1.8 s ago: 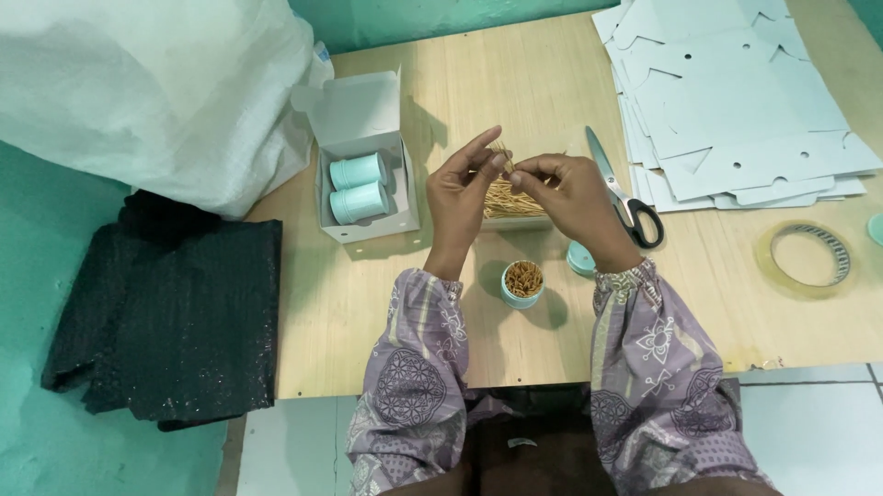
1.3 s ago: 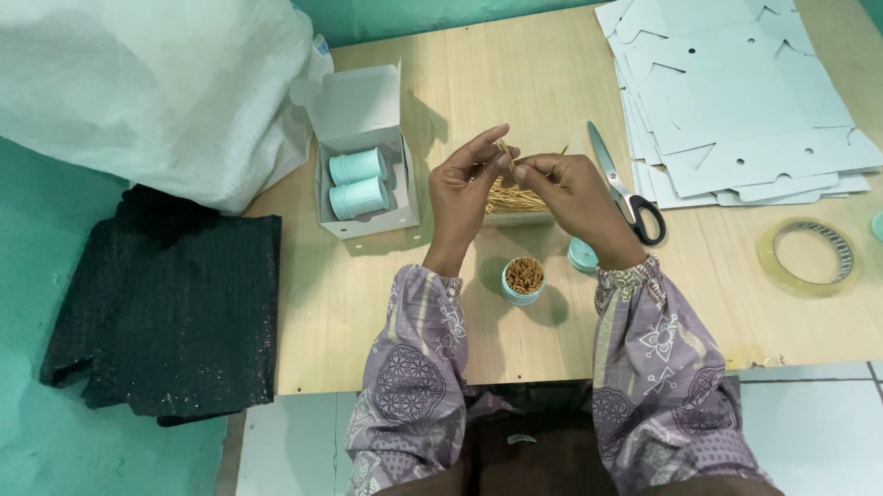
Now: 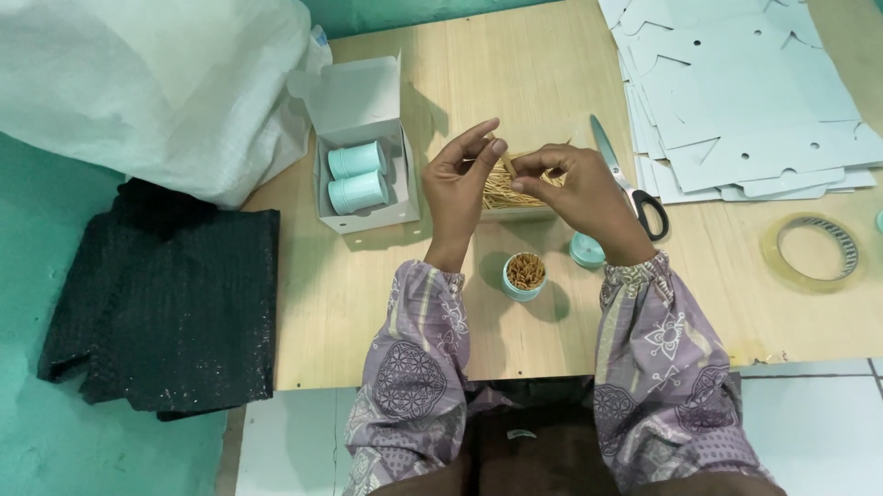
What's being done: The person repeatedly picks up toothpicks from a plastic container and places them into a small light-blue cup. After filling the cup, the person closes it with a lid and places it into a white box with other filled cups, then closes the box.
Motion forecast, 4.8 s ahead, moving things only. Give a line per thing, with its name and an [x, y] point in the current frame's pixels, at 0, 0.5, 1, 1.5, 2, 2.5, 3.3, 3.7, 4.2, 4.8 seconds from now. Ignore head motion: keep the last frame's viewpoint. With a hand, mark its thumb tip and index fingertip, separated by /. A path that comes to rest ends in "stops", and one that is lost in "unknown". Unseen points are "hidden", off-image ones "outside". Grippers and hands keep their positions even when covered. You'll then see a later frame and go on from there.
small bunch of toothpicks: [506, 163] [520, 188] [535, 275] [542, 276] [542, 278] hidden hidden hidden hidden hidden
small bunch of toothpicks: hidden hidden hidden hidden hidden hidden [520, 170] [510, 152] [516, 147] [506, 154]
left hand: [503, 144]/[490, 120] [528, 172]/[521, 147] [538, 270]/[541, 259] [534, 280]/[544, 273] [531, 284]/[537, 278] [498, 193]/[502, 190] [510, 178]/[511, 173] [507, 142]/[507, 125] [516, 135]/[508, 121] [498, 134]/[479, 103]
right hand: [512, 184]/[507, 167] [520, 200]/[522, 197] [531, 282]/[537, 272] [549, 274]/[549, 267] [553, 275]/[551, 268] [541, 192]/[545, 194] [531, 193]/[542, 196] [538, 163]/[538, 166] [518, 159]/[516, 152] [515, 166]/[512, 147]

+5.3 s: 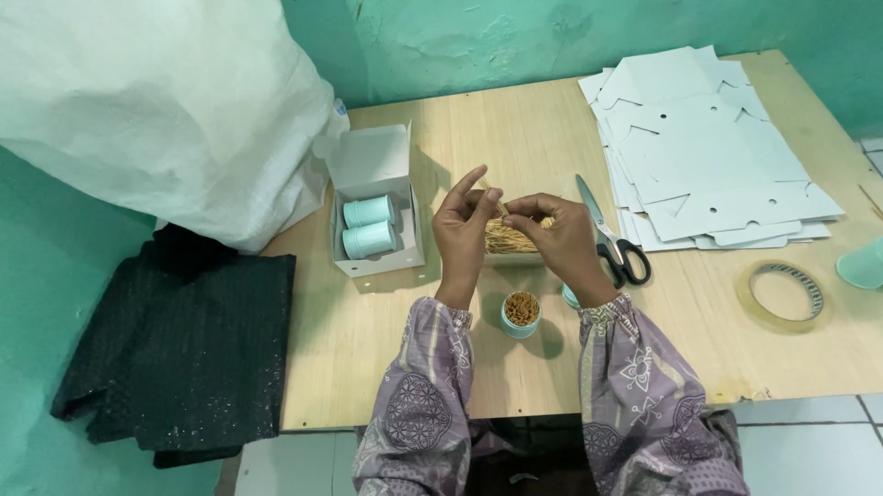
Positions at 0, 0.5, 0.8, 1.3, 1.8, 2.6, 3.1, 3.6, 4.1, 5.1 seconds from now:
small bunch of toothpicks: [501, 208] [504, 206] [506, 208] [510, 217] [505, 212] [513, 223] [534, 313] [539, 314] [534, 316] hidden
left hand: [495, 191]/[479, 167] [502, 195]/[489, 173] [507, 196]/[496, 174] [510, 202]/[504, 177] [499, 196]/[488, 173] [513, 207]/[510, 190] [536, 307]/[540, 294] [531, 316]/[536, 307] [529, 325]/[533, 318] [506, 238]/[508, 229]
right hand: [503, 220]/[504, 206] [508, 212]/[505, 213] [508, 218]/[504, 212] [509, 222]/[506, 217] [510, 231]/[513, 220] [518, 232]/[513, 230] [529, 323]/[533, 316] [542, 310]/[540, 302] [540, 314]/[538, 307] [534, 240]/[542, 246]

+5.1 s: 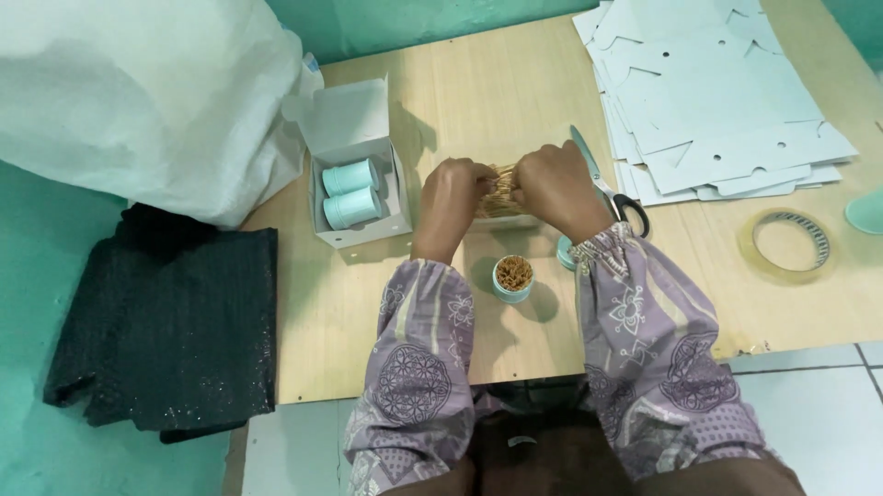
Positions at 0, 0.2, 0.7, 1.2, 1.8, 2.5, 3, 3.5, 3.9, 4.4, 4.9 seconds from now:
small bunch of toothpicks: [504, 178] [510, 170] [505, 161] [504, 156] [505, 169] [499, 166] [489, 162] [488, 169] [494, 172] [504, 186] [520, 271]
left hand: [489, 190]/[492, 181] [497, 176]/[500, 165] [507, 171]/[506, 160] [498, 169]/[499, 154] [506, 178]/[506, 164] [503, 175]/[504, 164] [495, 157]/[488, 146] [480, 153]/[472, 132] [495, 160]/[488, 140] [509, 175]/[504, 150] [528, 264]/[530, 250]
right hand: [520, 192]/[529, 198] [520, 182]/[527, 187] [510, 165]/[511, 166] [511, 161]/[514, 160] [499, 168]/[505, 164] [503, 161]/[494, 152] [495, 175]/[492, 172] [498, 179]/[496, 174] [502, 174]/[494, 177] [500, 198]/[499, 197] [514, 280]/[516, 269]

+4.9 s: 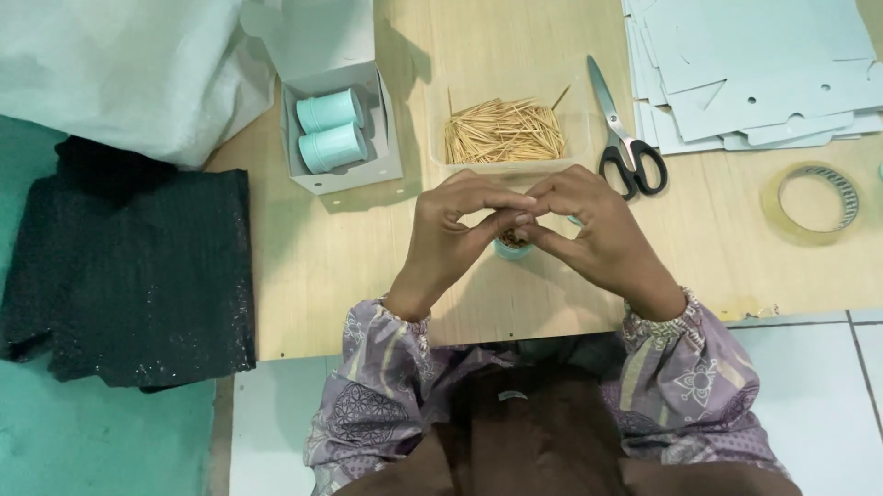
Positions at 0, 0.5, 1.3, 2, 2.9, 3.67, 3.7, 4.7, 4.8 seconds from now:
small bunch of toothpicks: hidden hidden hidden [506, 121] [503, 98] [507, 100] [507, 100] [489, 102] [491, 102]
left hand: [532, 215]/[536, 199] [520, 226]/[528, 219] [506, 186]/[510, 175] [489, 138]/[493, 137] [500, 84]/[498, 70] [514, 103]/[500, 63] [512, 102]/[500, 62] [478, 81]/[465, 55] [487, 84]/[474, 57]
right hand: [513, 232]/[516, 220] [532, 223]/[527, 211] [547, 181]/[545, 171] [522, 131]/[535, 135] [524, 87]/[521, 86] [504, 85]/[506, 87] [503, 86]/[504, 89] [492, 122]/[487, 108] [491, 122]/[487, 105]

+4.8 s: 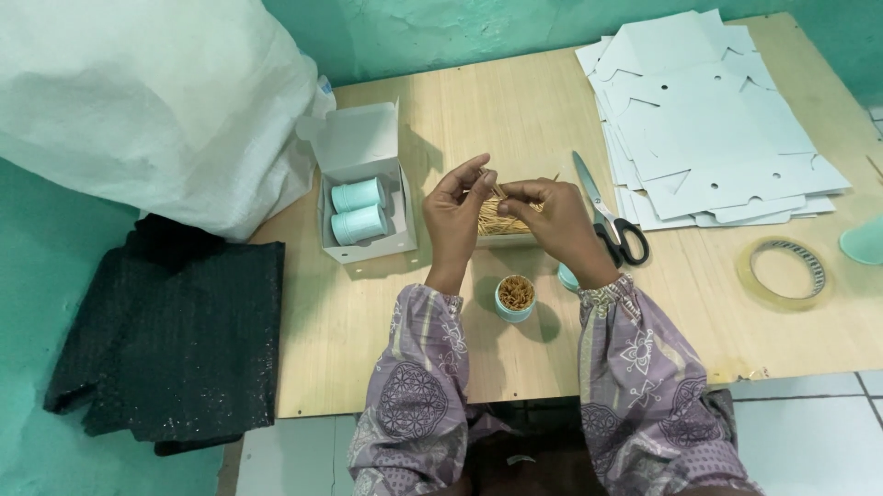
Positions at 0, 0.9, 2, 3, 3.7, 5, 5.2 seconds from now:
small bunch of toothpicks: [497, 189] [498, 190] [499, 187] [525, 287] [529, 293] hidden hidden
left hand: [493, 176]/[482, 156] [496, 177]/[479, 147] [487, 174]/[486, 150] [528, 279]/[534, 265] [522, 297]/[529, 288] [535, 328]/[534, 274] [534, 331]/[535, 276]
right hand: [497, 205]/[493, 191] [503, 196]/[497, 199] [504, 199]/[501, 198] [517, 296]/[525, 288] [551, 281]/[535, 265] [598, 301]/[564, 277] [584, 296]/[568, 258]

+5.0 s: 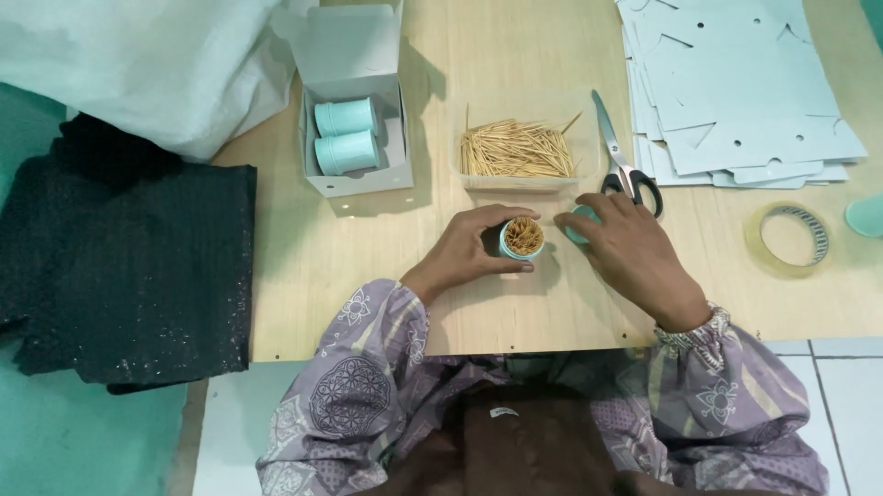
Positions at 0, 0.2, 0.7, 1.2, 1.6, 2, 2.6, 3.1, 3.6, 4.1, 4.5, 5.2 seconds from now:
small light-blue cup: [521, 240] [520, 242] [523, 244] [521, 246] [521, 246] [517, 247] [519, 247] [513, 247] [517, 228] [510, 230] [513, 229] [392, 194]
light-blue round lid: [582, 223] [587, 223] [527, 234] [526, 236] [527, 233] [523, 232] [525, 232] [519, 238] [506, 211] [491, 219] [493, 220] [351, 201]
left hand: [533, 273]/[537, 216] [532, 276]/[539, 218] [531, 272]/[534, 224] [533, 274]/[536, 231] [531, 273]/[531, 237] [533, 272]/[531, 239] [529, 269]/[526, 230] [526, 272]/[525, 240] [520, 246]/[505, 176] [504, 224]/[504, 189] [506, 232]/[502, 187] [366, 203]/[359, 157]
right hand: [595, 250]/[563, 223] [585, 243]/[573, 202] [510, 270]/[531, 238] [522, 266]/[528, 235] [538, 257]/[504, 236] [542, 260]/[505, 236] [500, 281]/[506, 224] [489, 255]/[508, 218] [505, 268]/[537, 200] [499, 253]/[521, 208] [500, 249]/[519, 206] [409, 215]/[405, 162]

